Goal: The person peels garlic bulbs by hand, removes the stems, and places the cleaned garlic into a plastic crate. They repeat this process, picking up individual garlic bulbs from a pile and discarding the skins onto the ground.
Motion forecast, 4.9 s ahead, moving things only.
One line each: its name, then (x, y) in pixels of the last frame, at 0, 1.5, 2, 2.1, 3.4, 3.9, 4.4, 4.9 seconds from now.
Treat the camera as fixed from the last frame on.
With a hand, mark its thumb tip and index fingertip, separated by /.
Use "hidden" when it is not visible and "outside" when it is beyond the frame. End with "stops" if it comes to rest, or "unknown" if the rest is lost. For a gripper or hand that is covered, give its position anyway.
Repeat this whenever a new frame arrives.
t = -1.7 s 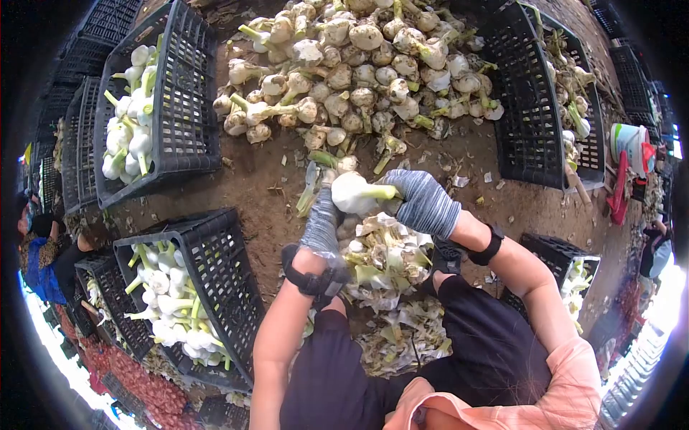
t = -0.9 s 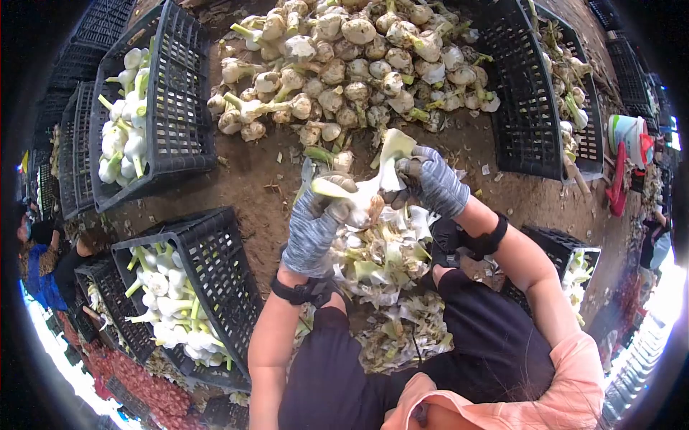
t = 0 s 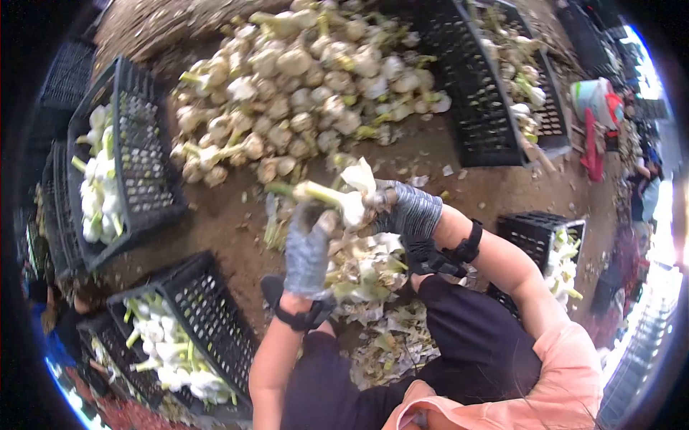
garlic bulb with green stem: (267, 170) (325, 208) (321, 215) (316, 220) (295, 213) (313, 214) (315, 207) (322, 216)
left hand: (328, 216)/(317, 193) (348, 226)/(316, 192) (326, 227)/(310, 198) (318, 217)/(312, 196) (270, 218)/(285, 205) (293, 220)/(288, 205) (305, 217)/(291, 207) (302, 216)/(298, 205)
right hand: (366, 202)/(352, 190) (332, 188)/(334, 183) (342, 206)/(337, 199) (342, 212)/(336, 205) (376, 264)/(356, 245) (324, 204)/(331, 205) (331, 205)/(334, 193) (342, 213)/(338, 197)

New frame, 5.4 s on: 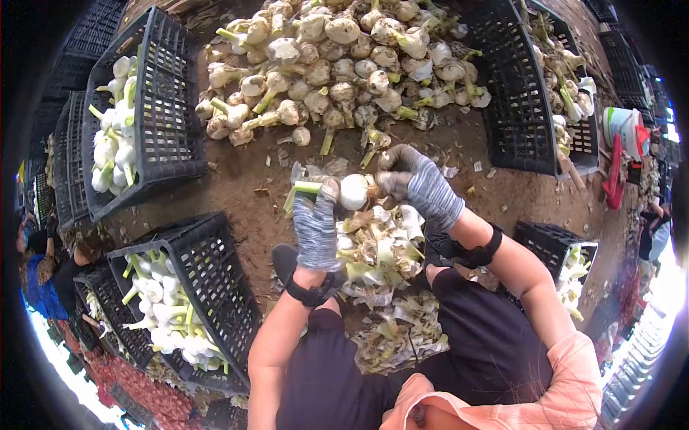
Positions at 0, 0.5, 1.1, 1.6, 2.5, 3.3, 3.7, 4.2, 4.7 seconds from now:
garlic bulb with green stem: (353, 191) (360, 194) (355, 196) (342, 198) (144, 324) hidden hidden hidden hidden
garlic bulb with green stem: (378, 140) (378, 140) (378, 140) (378, 140) (378, 140) (368, 163) (355, 184) (342, 190) (359, 198)
left hand: (331, 182)/(330, 175) (347, 195)/(335, 184) (350, 205)/(337, 191) (322, 198)/(314, 190) (150, 336)/(144, 334) (354, 203)/(332, 174) (369, 207)/(346, 170) (324, 180)/(356, 187) (358, 197)/(351, 178)
right hand: (380, 171)/(380, 172) (370, 195)/(371, 181) (368, 191)/(371, 177) (355, 194)/(360, 182) (386, 174)/(383, 165) (378, 154)/(378, 145) (367, 168)/(365, 161) (372, 192)/(366, 174) (374, 193)/(372, 172)

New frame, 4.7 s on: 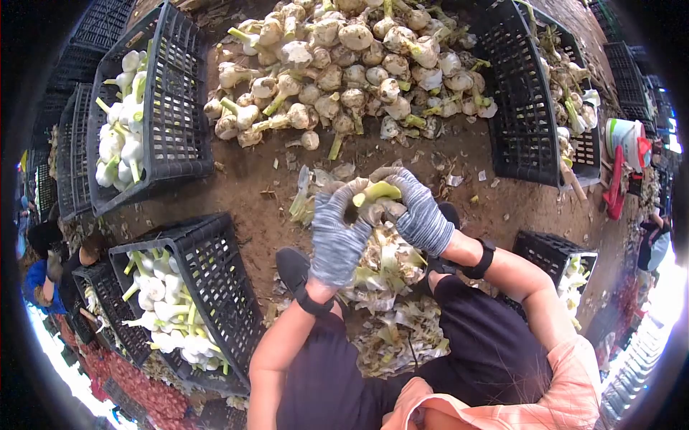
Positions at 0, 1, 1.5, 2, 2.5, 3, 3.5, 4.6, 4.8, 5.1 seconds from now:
garlic bulb with green stem: (368, 204) (341, 192) (346, 186) (355, 183) (288, 222) hidden hidden hidden hidden hidden
small garlic bulb: (310, 140) (310, 140) (310, 140) (310, 140) (310, 140) (302, 139) (316, 168) (344, 197) (348, 205) (356, 200)
left hand: (368, 203)/(362, 185) (309, 186)/(323, 172) (328, 189)/(330, 180) (335, 191)/(332, 180) (254, 224)/(259, 218) (209, 288)/(174, 285) (318, 171)/(313, 162) (328, 188)/(359, 191) (331, 181)/(356, 192) (344, 196)/(336, 184)
right hand: (384, 200)/(382, 179) (389, 245)/(387, 241) (374, 176)/(376, 180) (369, 198)/(371, 177) (388, 215)/(392, 207) (314, 153)/(302, 148) (327, 172)/(325, 153) (373, 199)/(366, 185) (373, 211)/(369, 200) (378, 195)/(374, 179)

